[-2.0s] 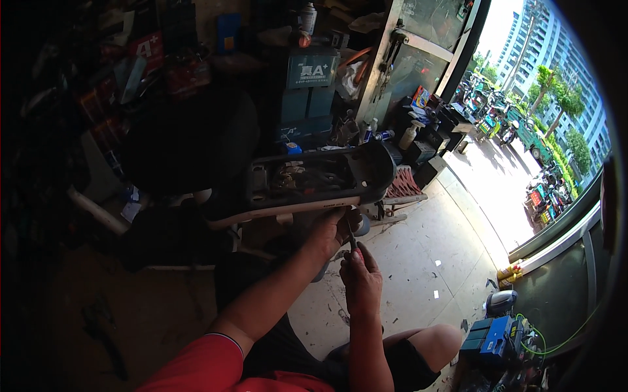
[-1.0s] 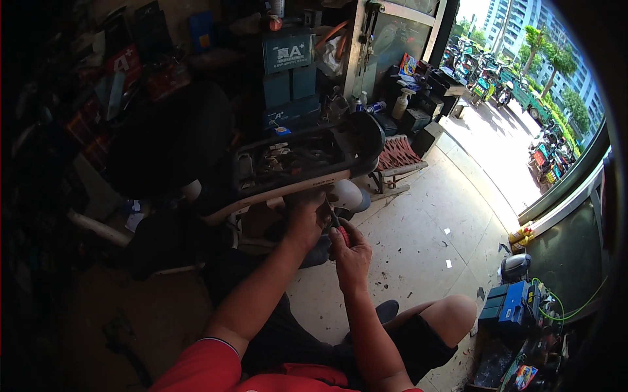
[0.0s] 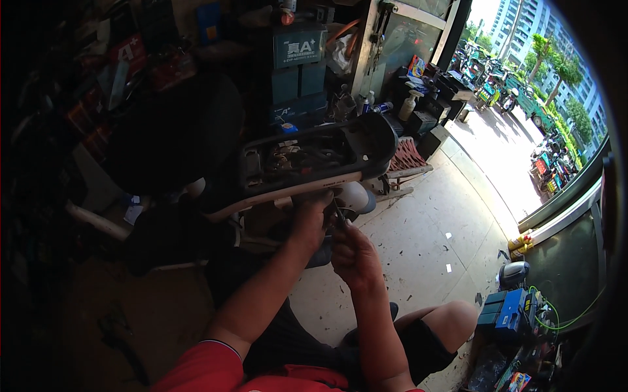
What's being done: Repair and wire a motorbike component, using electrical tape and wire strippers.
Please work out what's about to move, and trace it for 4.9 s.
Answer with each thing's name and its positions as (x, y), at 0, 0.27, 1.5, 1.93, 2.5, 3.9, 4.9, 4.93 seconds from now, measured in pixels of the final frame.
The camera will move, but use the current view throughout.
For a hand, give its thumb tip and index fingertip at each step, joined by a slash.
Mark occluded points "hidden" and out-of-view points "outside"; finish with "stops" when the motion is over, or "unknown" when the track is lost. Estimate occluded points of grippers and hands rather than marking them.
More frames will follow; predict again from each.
right hand: (352, 226)/(337, 221) (337, 229)/(337, 222) (350, 236)/(342, 224) (344, 242)/(343, 230) (357, 236)/(343, 229) (350, 244)/(344, 231) (358, 236)/(347, 230) (356, 237)/(344, 231)

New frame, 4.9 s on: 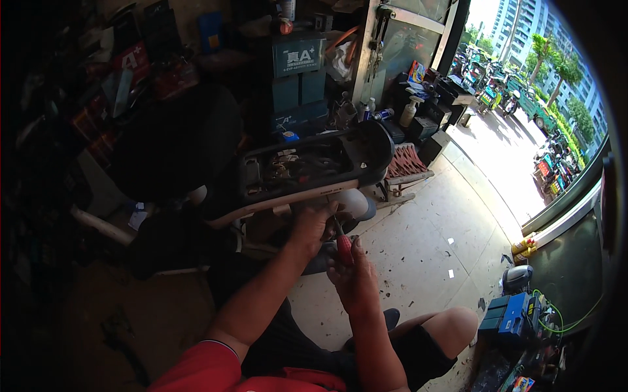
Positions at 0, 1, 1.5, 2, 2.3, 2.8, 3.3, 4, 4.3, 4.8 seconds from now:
red-handled screwdriver: (342, 241) (343, 241) (344, 235) (359, 252) (372, 241) (373, 262) (370, 254) (347, 209) (353, 209) (361, 224)
small metal latch part: hidden hidden hidden (342, 261) (354, 241) (352, 262) (348, 255) (332, 194) (339, 193) (337, 204)
left hand: (337, 202)/(340, 202) (335, 203)/(341, 203) (329, 193)/(332, 194) (319, 211)/(328, 217) (308, 253)/(312, 258) (308, 262)/(306, 257) (293, 254)/(298, 249) stops
right hand: (356, 243)/(345, 238) (362, 240)/(346, 235) (345, 243)/(346, 234) (343, 259)/(342, 262) (360, 240)/(354, 243) (359, 259)/(354, 258) (360, 248)/(347, 251) (335, 194)/(334, 192) (336, 192)/(337, 192) (341, 212)/(341, 215)

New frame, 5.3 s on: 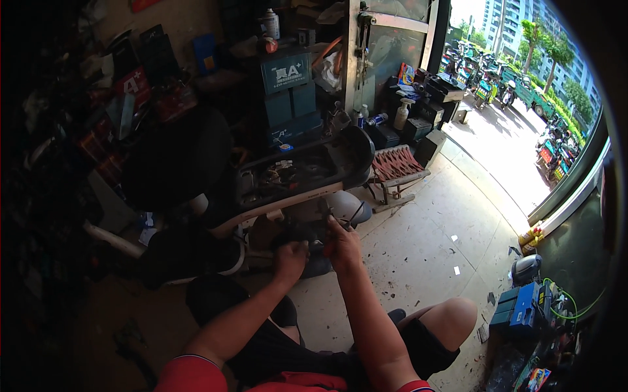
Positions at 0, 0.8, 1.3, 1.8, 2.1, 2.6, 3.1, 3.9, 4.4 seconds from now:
red-handled screwdriver: (347, 223) (372, 257) (489, 333) outside outside hidden hidden hidden hidden
small metal latch part: (325, 208) (354, 256) (489, 326) hidden hidden hidden hidden hidden hidden
left hand: (307, 244)/(305, 248) (335, 211)/(337, 208) (287, 196)/(291, 191) (289, 188)/(294, 187) (310, 205)/(313, 200) (329, 220)/(331, 225) (350, 236)/(350, 238) (227, 109)/(218, 105) (208, 140)/(203, 143)
right hand: (331, 216)/(331, 220) (355, 250)/(350, 253) (481, 333)/(483, 328) outside outside (464, 200)/(463, 193) (335, 152)/(327, 141) (337, 177)/(336, 170) (247, 143)/(257, 151)

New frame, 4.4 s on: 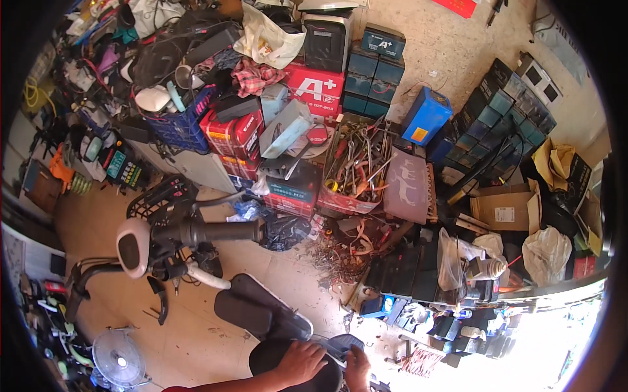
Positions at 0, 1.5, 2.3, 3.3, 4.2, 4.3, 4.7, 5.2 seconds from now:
steel socket wrench: hidden hidden hidden (330, 187) (326, 181) (339, 161) (342, 154) (338, 150)
long dark metal tool: hidden hidden (378, 145) (367, 151) (362, 150) stops
left hand: (325, 361)/(322, 350) (310, 355)/(301, 347) stops
right hand: (348, 355)/(350, 350) (364, 171)/(358, 172) (384, 155)/(377, 150) (381, 158)/(378, 162) (333, 185)/(343, 190) (336, 181)/(350, 183) (341, 184)/(344, 185) (349, 176)/(353, 177)

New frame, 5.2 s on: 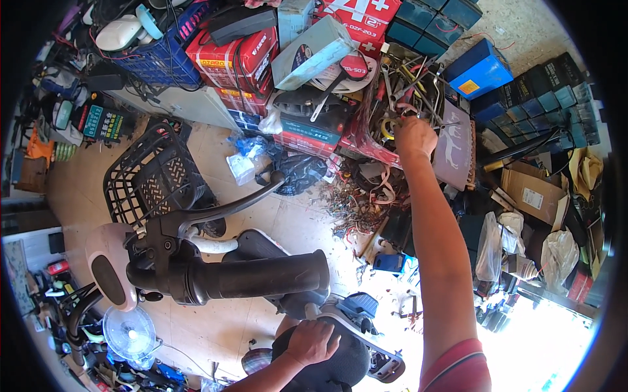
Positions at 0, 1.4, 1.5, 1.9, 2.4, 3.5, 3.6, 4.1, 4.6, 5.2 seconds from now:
yellow electrical tape roll: (389, 128) outside outside (352, 385) outside (342, 362) (347, 359) (339, 362) (341, 356) (342, 353)
wire stripper pliers: (406, 111) outside outside (361, 380) outside (370, 375) (369, 369) (370, 358) (367, 348) (366, 343)
left hand: (337, 336)/(331, 329) (307, 293)/(296, 286) (302, 289)/(290, 282) (300, 270)/(288, 261) (339, 388)/(348, 385) (364, 346)/(362, 343) (368, 343)/(367, 340) (359, 346)/(362, 341) (359, 344)/(364, 335) (360, 339)/(365, 333)
right hand: (399, 126)/(403, 127) outside outside (349, 381)/(354, 381) outside (365, 377)/(366, 368) (364, 371)/(362, 364) (362, 360)/(366, 356) (366, 353)/(368, 350) (368, 349)/(369, 346)

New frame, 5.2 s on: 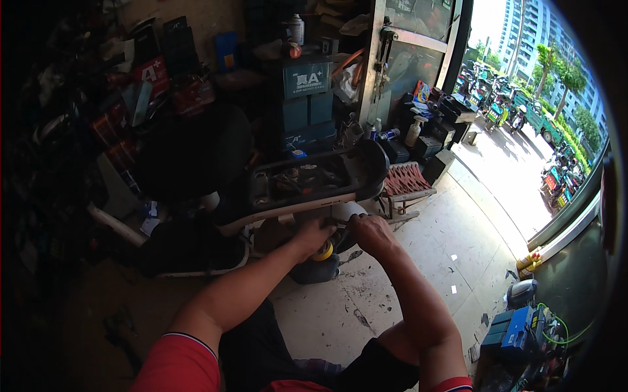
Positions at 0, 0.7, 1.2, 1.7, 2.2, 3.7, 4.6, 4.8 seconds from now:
yellow electrical tape roll: (323, 251) (323, 251) (324, 251) (323, 256) (328, 293) (340, 317) (336, 306) (336, 306)
wire stripper pliers: (344, 223) (348, 228) (352, 225) (362, 219) (413, 256) (343, 300) (353, 217) (355, 216)
left hand: (333, 229)/(334, 223) (336, 228)/(332, 217) (336, 227)/(330, 216) (340, 235)/(339, 231) (358, 270)/(352, 271) (308, 241)/(308, 230) (294, 189)/(292, 185) (297, 189)/(297, 182)
right hand: (359, 228)/(355, 226) (350, 229)/(356, 232) (353, 230)/(356, 228) (353, 234)/(356, 230) (408, 270)/(412, 267) (340, 313)/(347, 309) (335, 212)/(331, 216) (336, 210)/(331, 214)

